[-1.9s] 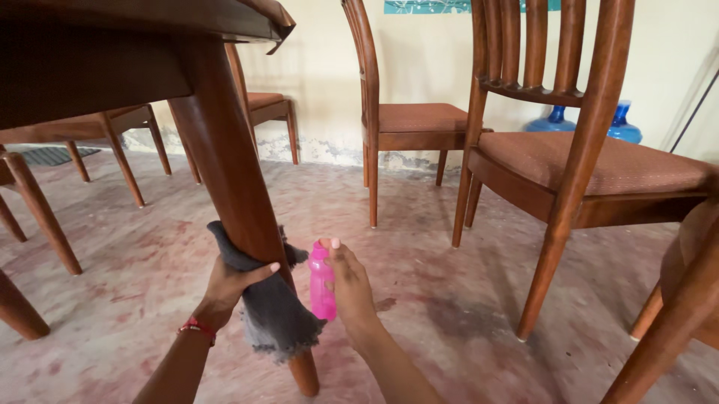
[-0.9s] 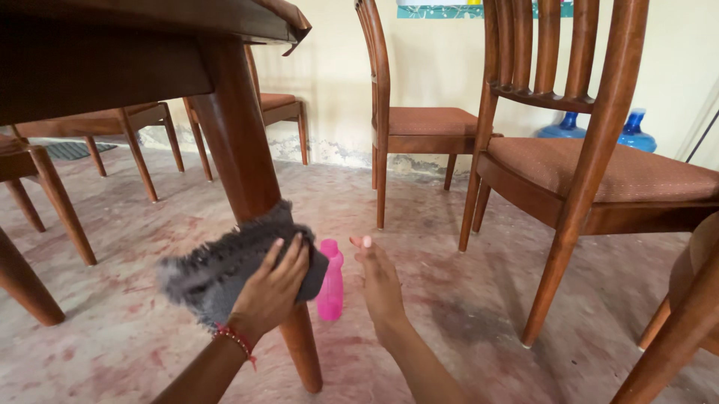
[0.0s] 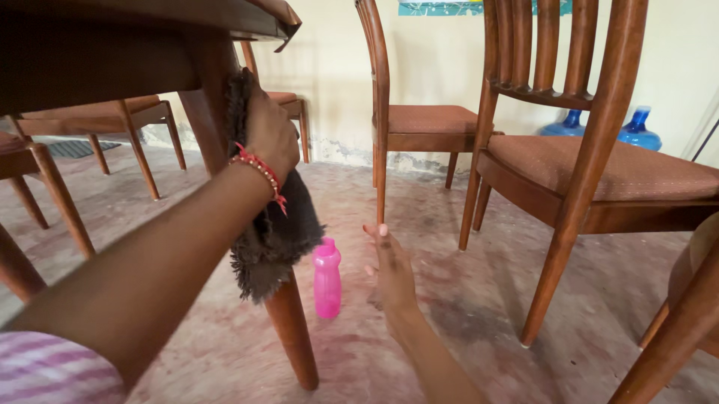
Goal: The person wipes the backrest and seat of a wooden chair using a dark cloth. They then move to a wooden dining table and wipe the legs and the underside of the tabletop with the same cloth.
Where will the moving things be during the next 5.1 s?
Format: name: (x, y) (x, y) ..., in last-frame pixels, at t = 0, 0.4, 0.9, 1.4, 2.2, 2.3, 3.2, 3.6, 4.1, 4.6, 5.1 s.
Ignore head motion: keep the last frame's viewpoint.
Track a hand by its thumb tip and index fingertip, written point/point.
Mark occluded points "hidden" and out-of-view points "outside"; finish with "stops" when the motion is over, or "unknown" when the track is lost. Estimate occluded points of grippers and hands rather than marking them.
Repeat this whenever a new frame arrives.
dark gray frayed cloth: (275, 222) (263, 212) (277, 332) (274, 304) (278, 336) (278, 335) (280, 320) (277, 327) (287, 354) (282, 299) (293, 338)
left hand: (285, 140)/(276, 133) (290, 236)/(284, 217) (301, 323)/(302, 303) (291, 309)/(303, 282) (298, 349)/(304, 313) (322, 363)/(310, 314) (291, 257)/(292, 244) (267, 261)/(227, 231) (249, 267)/(242, 246) (266, 256)/(236, 223) (281, 304)/(264, 275)
right hand: (385, 229)/(369, 227) (390, 239)/(374, 235) (387, 264)/(371, 265) (371, 261)/(357, 260) (350, 258)/(338, 258) (345, 252)/(334, 251) (278, 296)/(291, 253) (256, 324)/(289, 276) (288, 351)/(296, 301) (264, 297)/(279, 262) (273, 349)/(286, 320)

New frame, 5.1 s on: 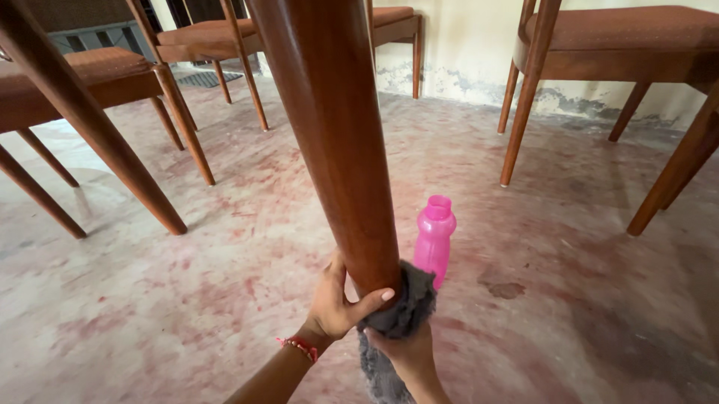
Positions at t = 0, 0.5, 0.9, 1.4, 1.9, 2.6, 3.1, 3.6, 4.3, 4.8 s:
dark gray frayed cloth: (395, 322) (402, 350) (396, 294) (388, 219) (399, 307) (404, 352) (390, 290) (378, 209) (394, 324) (401, 343)
left hand: (388, 291)/(369, 244) (394, 294)/(380, 246) (355, 239)/(336, 191) (340, 208)/(328, 148) (369, 312)/(352, 236) (379, 314)/(375, 256) (337, 253)/(347, 230) (306, 206)/(321, 170) (338, 264)/(362, 261) (344, 261)/(367, 267)
right hand: (370, 331)/(389, 296) (388, 358)/(398, 319) (365, 303)/(384, 249) (336, 225)/(378, 173) (362, 310)/(385, 284) (407, 323)/(400, 312) (352, 291)/(385, 241) (329, 220)/(394, 174) (362, 320)/(402, 293) (373, 346)/(399, 304)

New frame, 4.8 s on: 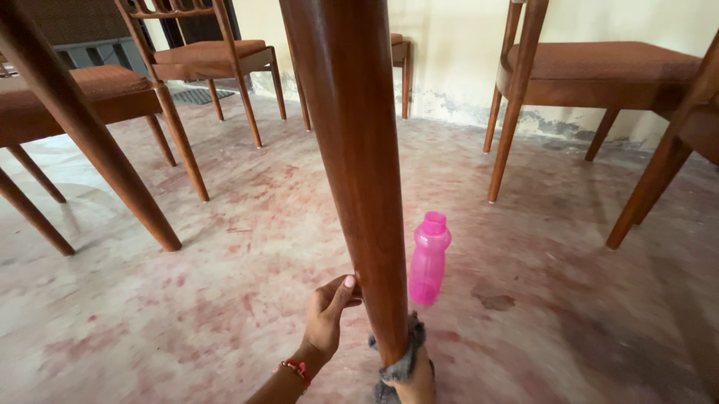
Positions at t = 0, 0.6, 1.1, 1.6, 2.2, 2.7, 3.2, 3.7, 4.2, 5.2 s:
dark gray frayed cloth: (401, 359) (391, 293) (426, 244) (390, 108) (389, 57) (279, 56) (145, 20) (232, 61) (229, 76) (120, 126)
left hand: (349, 276)/(370, 282) (334, 246)/(340, 222) (323, 227)/(340, 207) (307, 195)/(322, 168) (333, 226)/(329, 185) (308, 242)/(325, 221) (261, 228)/(288, 198) (166, 196)/(198, 146) outside (103, 145)/(160, 105)
right hand: (374, 363)/(398, 320) (354, 289)/(398, 228) (459, 208)/(457, 200) outside outside outside unknown

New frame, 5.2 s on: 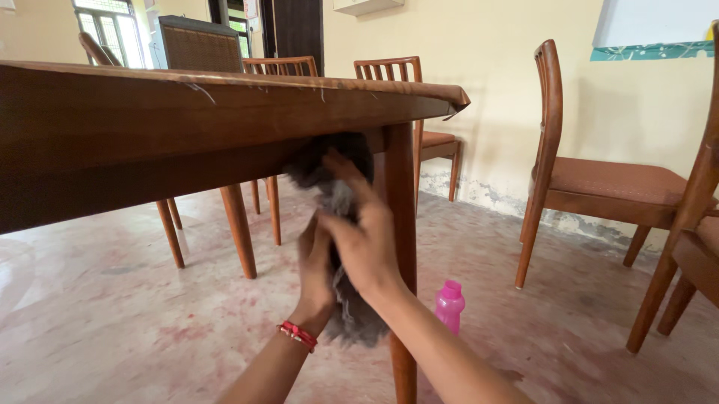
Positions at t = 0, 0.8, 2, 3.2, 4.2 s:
dark gray frayed cloth: (339, 219) (204, 237) (38, 219) outside (157, 201)
left hand: (323, 221)/(334, 206) (261, 206)/(270, 185) (161, 215)/(170, 166) (113, 216)/(129, 191) (283, 177)/(285, 159)
right hand: (327, 212)/(327, 158) (367, 180)/(366, 160) (252, 182)/(264, 144) (328, 235)/(343, 205) (450, 348)/(439, 289)

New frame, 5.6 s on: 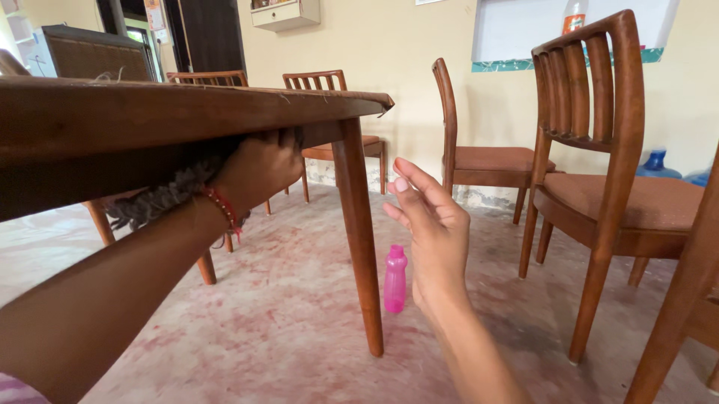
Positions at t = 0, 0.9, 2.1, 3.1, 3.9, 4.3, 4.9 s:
dark gray frayed cloth: (191, 180) (19, 235) (80, 212) (5, 228) (110, 177) (192, 162) (274, 149)
left hand: (280, 153)/(281, 142) (140, 195)/(156, 162) (204, 171)/(218, 145) (95, 212)/(121, 191) (219, 138)/(228, 102) (283, 131)/(277, 104) (357, 132)/(337, 112)
right hand: (404, 184)/(399, 162) (401, 176)/(395, 157) (391, 193)/(385, 176) (346, 204)/(339, 191) (374, 201)/(366, 186) (390, 200)/(383, 186) (418, 206)/(414, 194)

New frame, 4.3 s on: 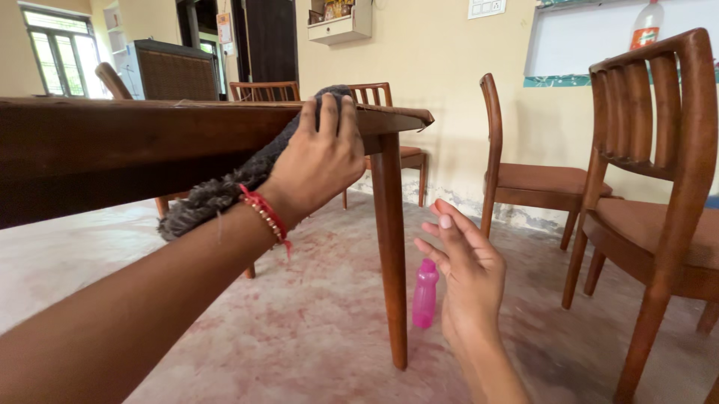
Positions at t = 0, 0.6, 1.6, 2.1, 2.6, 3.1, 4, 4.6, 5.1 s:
dark gray frayed cloth: (258, 171) (330, 161) (368, 154) (335, 177) (291, 201) (269, 207) (339, 171) (372, 159) (382, 157)
left hand: (343, 145)/(340, 119) (412, 148)/(393, 127) (421, 140)/(418, 126) (390, 164)/(395, 142) (358, 184)/(369, 159) (307, 169)/(321, 142) (392, 150)/(396, 131) (422, 148)/(419, 130) (429, 148)/(425, 135)
right hand: (446, 219)/(438, 204) (474, 227)/(469, 214) (485, 242)/(477, 230) (487, 236)/(481, 221) (494, 230)/(485, 212) (503, 232)/(495, 215) (499, 248)/(492, 234) (494, 254)/(487, 244) (508, 243)/(539, 219)

